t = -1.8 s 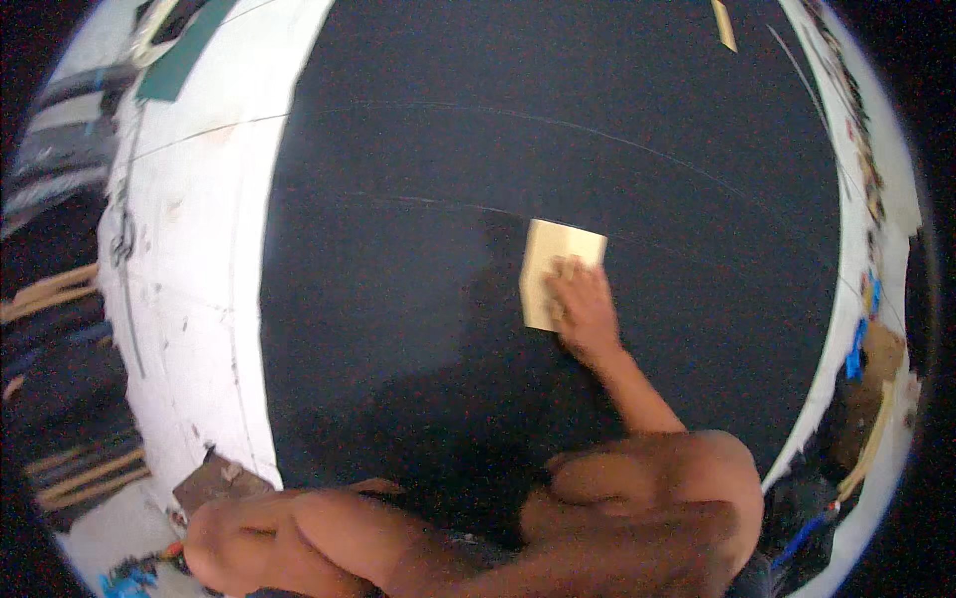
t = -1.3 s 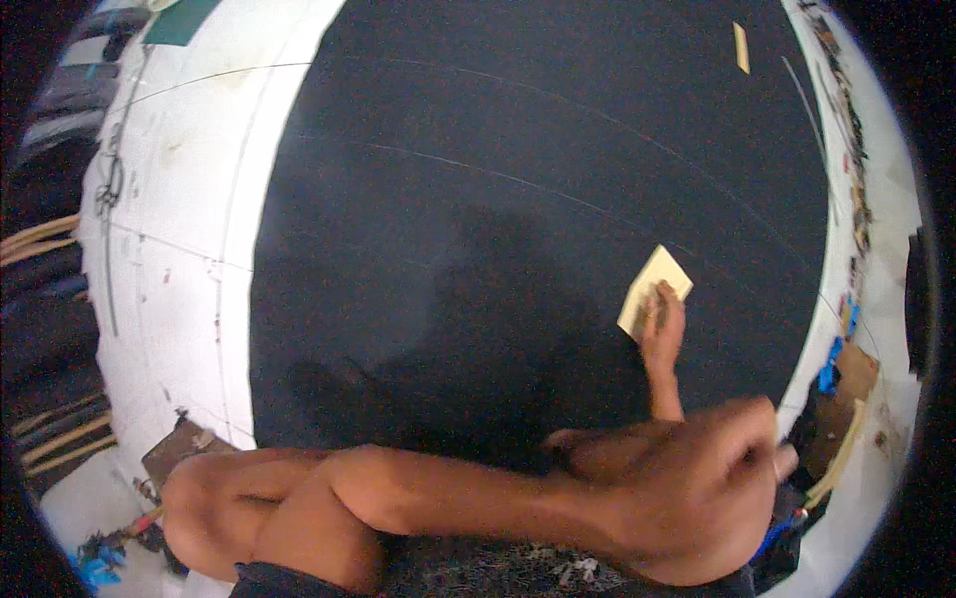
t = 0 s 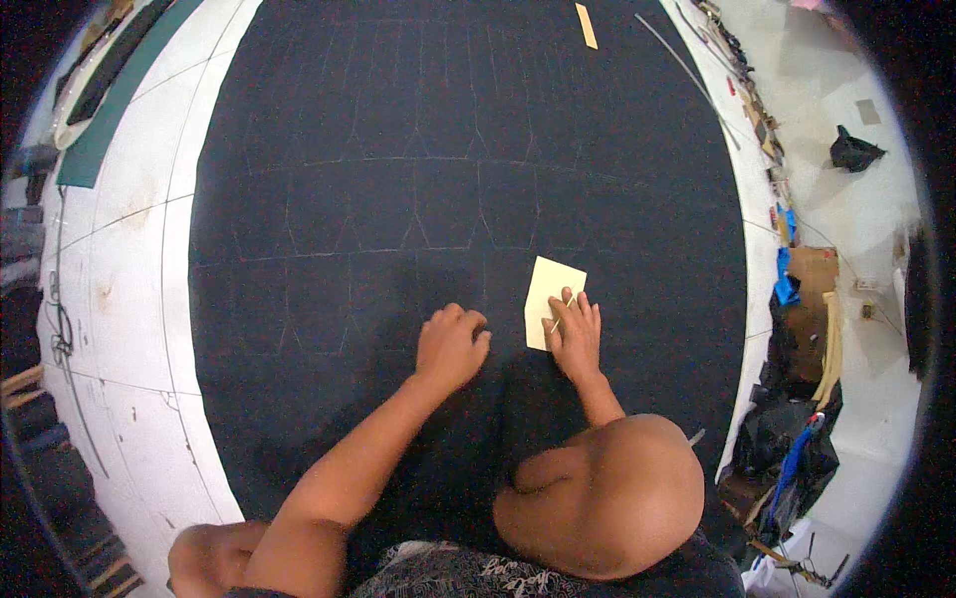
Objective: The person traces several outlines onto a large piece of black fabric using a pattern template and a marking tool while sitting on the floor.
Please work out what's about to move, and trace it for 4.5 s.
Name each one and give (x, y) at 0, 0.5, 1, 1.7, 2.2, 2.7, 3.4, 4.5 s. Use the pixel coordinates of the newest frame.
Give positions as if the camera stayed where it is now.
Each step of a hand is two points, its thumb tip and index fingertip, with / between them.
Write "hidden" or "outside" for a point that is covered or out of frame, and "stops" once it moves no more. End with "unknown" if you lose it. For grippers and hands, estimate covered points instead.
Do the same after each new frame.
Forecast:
pale yellow cardboard pattern template: (551, 302) (454, 302) (447, 302) (449, 303) (446, 302) (446, 302) (445, 302) (507, 300)
thin yellow marking stick: (565, 309) (467, 310) (476, 311) (481, 307) (479, 306) (480, 265) (499, 255) (547, 294)
left hand: (485, 336)/(479, 322) (449, 318)/(446, 280) (429, 311)/(422, 278) (421, 306)/(422, 279) (419, 307)/(421, 280) unknown
right hand: (546, 322)/(552, 299) (461, 325)/(458, 301) (469, 324)/(465, 305) (470, 325)/(465, 306) (469, 325)/(464, 304) (491, 255)/(484, 251) (491, 252)/(490, 250) (523, 305)/(527, 287)

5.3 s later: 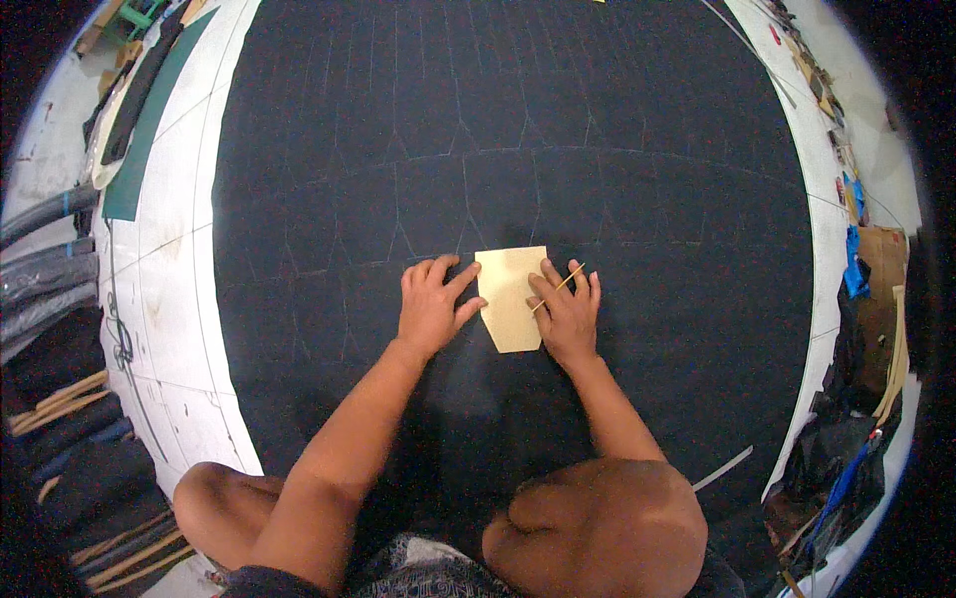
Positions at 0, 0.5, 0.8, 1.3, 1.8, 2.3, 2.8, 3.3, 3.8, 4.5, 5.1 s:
pale yellow cardboard pattern template: (512, 298) (513, 297) (512, 298) (513, 298) (512, 297) (513, 297) (513, 298) (514, 283) (492, 283) (489, 284) (514, 285)
thin yellow marking stick: (557, 287) (570, 292) (566, 294) (567, 295) (568, 293) (569, 295) (568, 296) (582, 288) (523, 247) (509, 249) (569, 246)
left hand: (479, 303)/(475, 267) (479, 302)/(475, 266) (478, 304)/(475, 266) (479, 302)/(475, 266) (480, 302)/(475, 265) (479, 302)/(475, 266) (480, 304)/(477, 265) (544, 308)/(536, 279) (540, 307)/(533, 273) (547, 307)/(533, 266) (535, 304)/(532, 270)
right hand: (534, 301)/(534, 279) (541, 300)/(545, 280) (540, 304)/(542, 288) (539, 305)/(541, 288) (542, 303)/(543, 287) (540, 303)/(544, 289) (541, 304)/(544, 290) (548, 304)/(547, 288) (522, 248)/(515, 242) (508, 252)/(505, 245) (558, 248)/(557, 243)

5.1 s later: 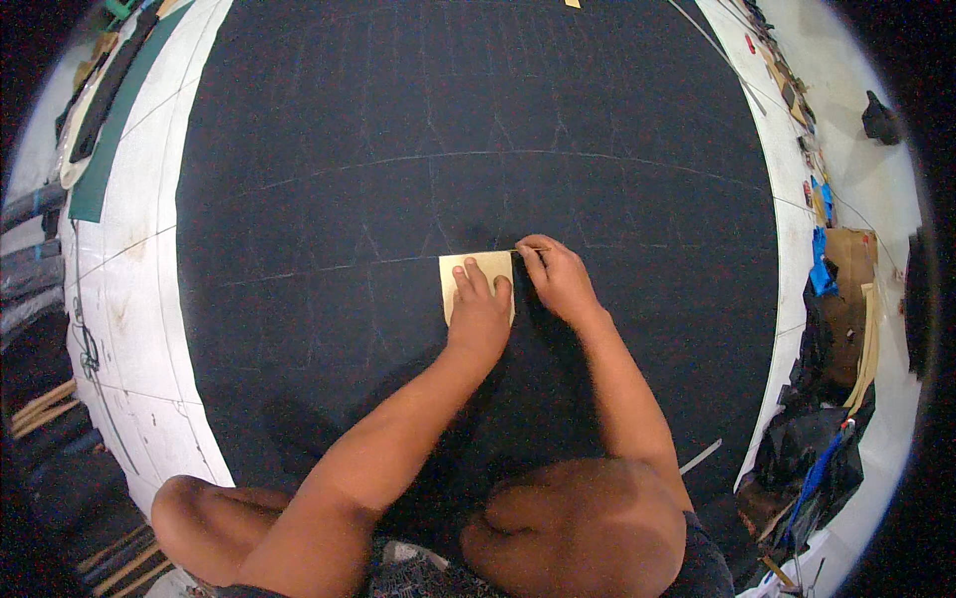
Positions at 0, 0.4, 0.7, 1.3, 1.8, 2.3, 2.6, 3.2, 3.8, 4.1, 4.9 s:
thin yellow marking stick: (533, 248) (528, 251) (527, 302) (534, 314) (522, 331) (513, 340) (511, 341) (500, 355) (490, 360) (504, 355) (482, 356)
left hand: (498, 306)/(495, 272) (497, 307)/(499, 260) (496, 308)/(499, 259) (498, 311)/(497, 264) (491, 316)/(496, 263) (490, 316)/(500, 258) (489, 317)/(498, 259) (475, 306)/(500, 258) (468, 295)/(495, 261) (471, 296)/(498, 259) (470, 304)/(501, 256)
right hand: (522, 250)/(520, 245) (524, 251)/(522, 245) (521, 303)/(521, 294) (527, 316)/(526, 307) (517, 333)/(517, 325) (513, 343)/(514, 336) (514, 340)/(513, 332) (488, 359)/(486, 351) (478, 364)/(478, 354) (501, 358)/(501, 350) (479, 362)/(478, 354)

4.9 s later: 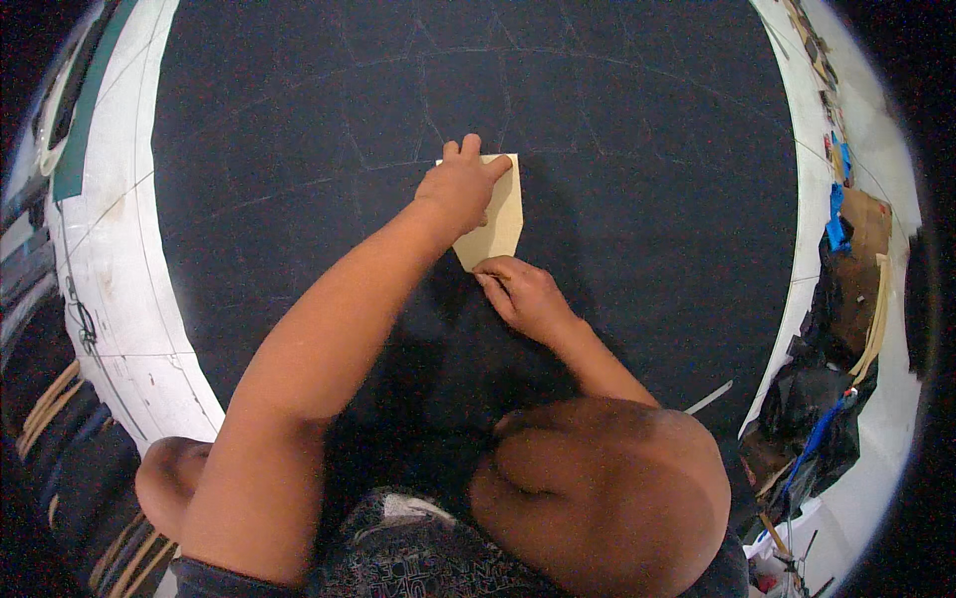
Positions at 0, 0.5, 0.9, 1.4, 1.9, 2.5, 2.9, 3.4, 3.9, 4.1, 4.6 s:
pale yellow cardboard pattern template: (488, 212) (489, 211) (490, 209) (485, 212) (560, 188) (566, 187) (566, 187) (566, 187) (566, 187) (566, 187) (557, 193)
thin yellow marking stick: (487, 274) (482, 268) (464, 247) (527, 237) (585, 228) (495, 269) (571, 328) (620, 328) (633, 286) (650, 240) (607, 207)
left hand: (473, 217)/(506, 164) (472, 218)/(508, 163) (470, 221)/(507, 161) (474, 213)/(503, 162) (279, 164)/(280, 140) (339, 384)/(339, 356) (354, 380)/(351, 355) (363, 384)/(353, 357) (345, 326)/(330, 320) (317, 253)/(308, 252) (482, 198)/(474, 173)
right hand: (484, 281)/(482, 271) (477, 273)/(474, 262) (462, 253)/(459, 240) (510, 247)/(505, 234) (571, 205)/(572, 188) (489, 280)/(492, 276) (552, 338)/(554, 329) (599, 338)/(602, 327) (611, 285)/(612, 275) (623, 237)/(624, 227) (578, 223)/(582, 194)

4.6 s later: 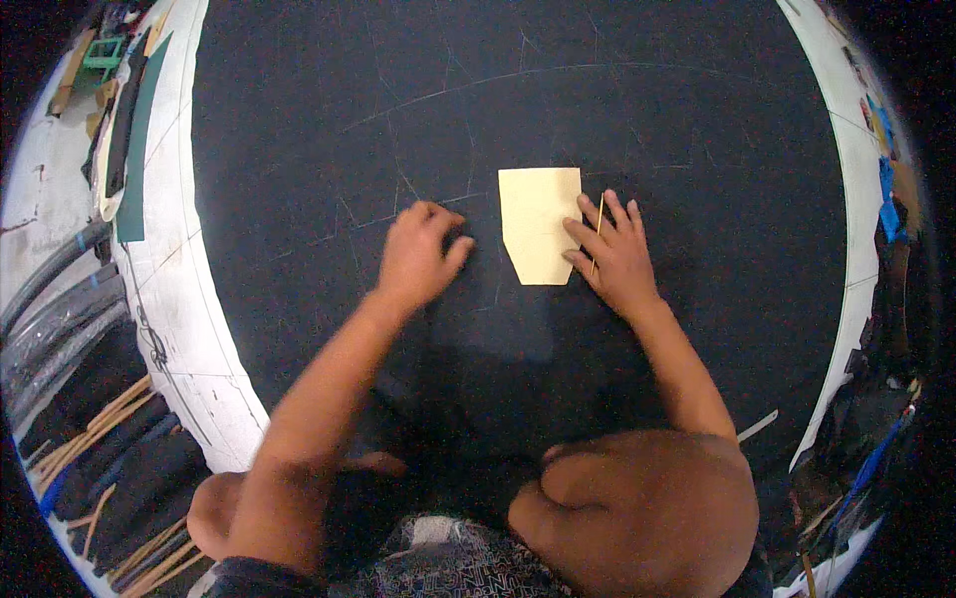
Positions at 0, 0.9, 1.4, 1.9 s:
left hand: (461, 240)/(453, 217) (515, 241)/(503, 196) (513, 242)/(500, 198) (497, 236)/(490, 200)

